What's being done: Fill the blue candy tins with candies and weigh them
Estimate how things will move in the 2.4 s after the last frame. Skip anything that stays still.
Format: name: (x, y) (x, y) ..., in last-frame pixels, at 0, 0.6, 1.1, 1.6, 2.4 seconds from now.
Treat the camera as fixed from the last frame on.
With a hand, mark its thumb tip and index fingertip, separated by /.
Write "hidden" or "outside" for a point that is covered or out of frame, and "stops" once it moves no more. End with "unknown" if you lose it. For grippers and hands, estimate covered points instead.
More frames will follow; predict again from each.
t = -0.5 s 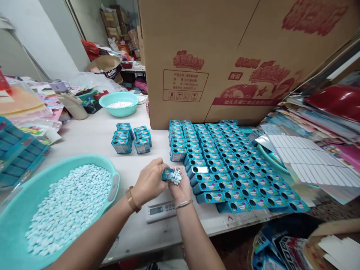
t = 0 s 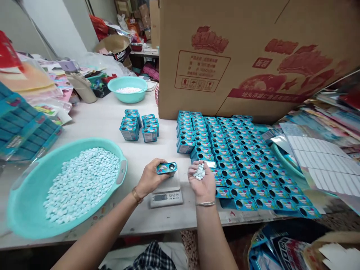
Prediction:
blue candy tin: (166, 169) (167, 170) (167, 170) (167, 170) (146, 153)
handful of pale blue candies: (199, 173) (234, 197) (231, 199) (204, 193) (202, 198)
left hand: (171, 173)/(168, 163) (194, 182)/(196, 179) (194, 184)/(195, 183) (206, 220)/(209, 215) (147, 139)/(145, 136)
right hand: (202, 161)/(202, 162) (235, 187)/(239, 188) (229, 189)/(234, 188) (203, 184)/(204, 185) (203, 188)/(205, 187)

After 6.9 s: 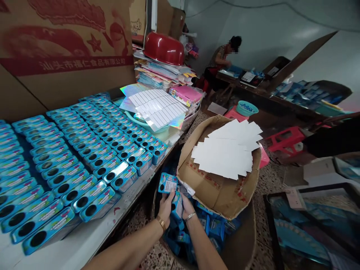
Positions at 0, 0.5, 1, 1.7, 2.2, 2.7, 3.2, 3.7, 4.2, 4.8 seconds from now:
blue candy tin: (168, 184) (175, 183) hidden hidden hidden hidden hidden hidden hidden hidden
blue candy tin: (177, 205) (184, 217) hidden hidden hidden hidden hidden hidden hidden hidden
left hand: (173, 188)/(173, 186) (173, 212)/(179, 194) unknown
right hand: (177, 189)/(173, 190) (189, 197)/(185, 187) unknown

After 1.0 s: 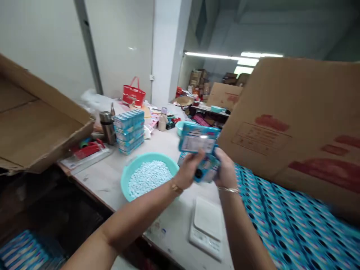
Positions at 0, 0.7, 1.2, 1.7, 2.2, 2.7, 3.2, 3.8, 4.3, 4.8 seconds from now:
blue candy tin: hidden hidden hidden (125, 158) (125, 158) (115, 166) (138, 178) (167, 173) (123, 174) (137, 161)
blue candy tin: hidden (94, 178) (94, 178) (89, 181) (82, 185) (77, 198) (126, 179) (162, 192) (118, 183) (132, 165)
blue candy tin: (199, 140) (105, 152) (110, 161) stops
blue candy tin: (206, 168) (121, 160) (122, 166) stops
left hand: (207, 152)/(212, 150) (105, 152)/(115, 149) unknown

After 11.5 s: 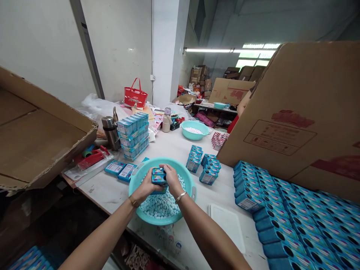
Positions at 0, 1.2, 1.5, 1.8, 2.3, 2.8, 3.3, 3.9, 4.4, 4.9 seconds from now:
blue candy tin: (159, 173) (236, 213) (235, 216) (237, 219) (237, 219) (237, 219) (237, 219) (258, 221) (253, 215) (240, 219)
blue candy tin: (159, 179) (235, 222) (231, 223) (199, 228) (200, 225) (200, 223) stops
a few pale candies: hidden hidden hidden hidden hidden hidden hidden hidden (267, 228) (283, 245)
left hand: (162, 188)/(160, 171) (245, 238)/(235, 201) (239, 235)/(233, 203) (207, 236)/(202, 220) unknown
right hand: (165, 164)/(161, 166) (255, 212)/(243, 206) (248, 211)/(239, 206) (274, 219)/(265, 213) (148, 213)/(153, 203) (153, 200)/(153, 198) (284, 226)/(272, 218) (267, 217)/(265, 217) (268, 221)/(270, 220) (289, 237)/(286, 235)

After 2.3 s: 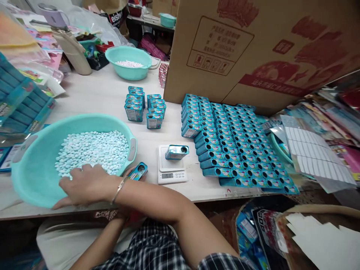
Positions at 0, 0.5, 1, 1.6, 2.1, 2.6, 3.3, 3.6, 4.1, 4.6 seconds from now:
blue candy tin: (177, 152) (177, 152) (177, 152) (190, 149) (186, 146) (177, 153) (177, 153) (178, 151) (190, 150) (181, 150)
a few pale candies: hidden hidden hidden hidden (197, 149) (207, 156) (199, 155) (196, 155) (193, 151) (194, 154)
right hand: (52, 206)/(66, 186) (71, 180)/(74, 177) (207, 145)/(201, 142) (198, 141)/(197, 141) (199, 143)/(200, 142) (211, 149)/(210, 148) (202, 151)/(204, 146) (199, 149)/(199, 146) (194, 147)/(195, 145) (197, 149)/(199, 147)

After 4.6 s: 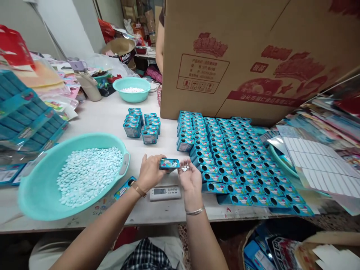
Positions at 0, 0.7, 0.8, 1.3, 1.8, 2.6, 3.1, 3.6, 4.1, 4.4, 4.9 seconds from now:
blue candy tin: (169, 164) (164, 168) (164, 168) (164, 168) (164, 168) (164, 168) (164, 168) (164, 168) (164, 168) (166, 167) (151, 141)
a few pale candies: (185, 168) (196, 179) (195, 177) hidden hidden hidden hidden hidden (199, 186) (194, 188) (192, 191)
left hand: (169, 169)/(168, 160) (127, 184)/(122, 169) (124, 191)/(121, 178) (134, 206)/(134, 194) (130, 207)/(132, 195) (148, 183)/(147, 169) (143, 186)/(143, 175) (140, 187)/(142, 175) (143, 170)/(143, 155) (165, 173)/(166, 154) (151, 148)/(151, 142)
right hand: (188, 162)/(189, 160) (196, 166)/(195, 167) (196, 166)/(196, 166) (180, 160)/(179, 163) (193, 156)/(191, 156) (189, 169)/(192, 162) (171, 166)/(166, 153) (170, 161)/(169, 152) (203, 178)/(205, 174) (198, 179)/(198, 177) (195, 181)/(195, 179)

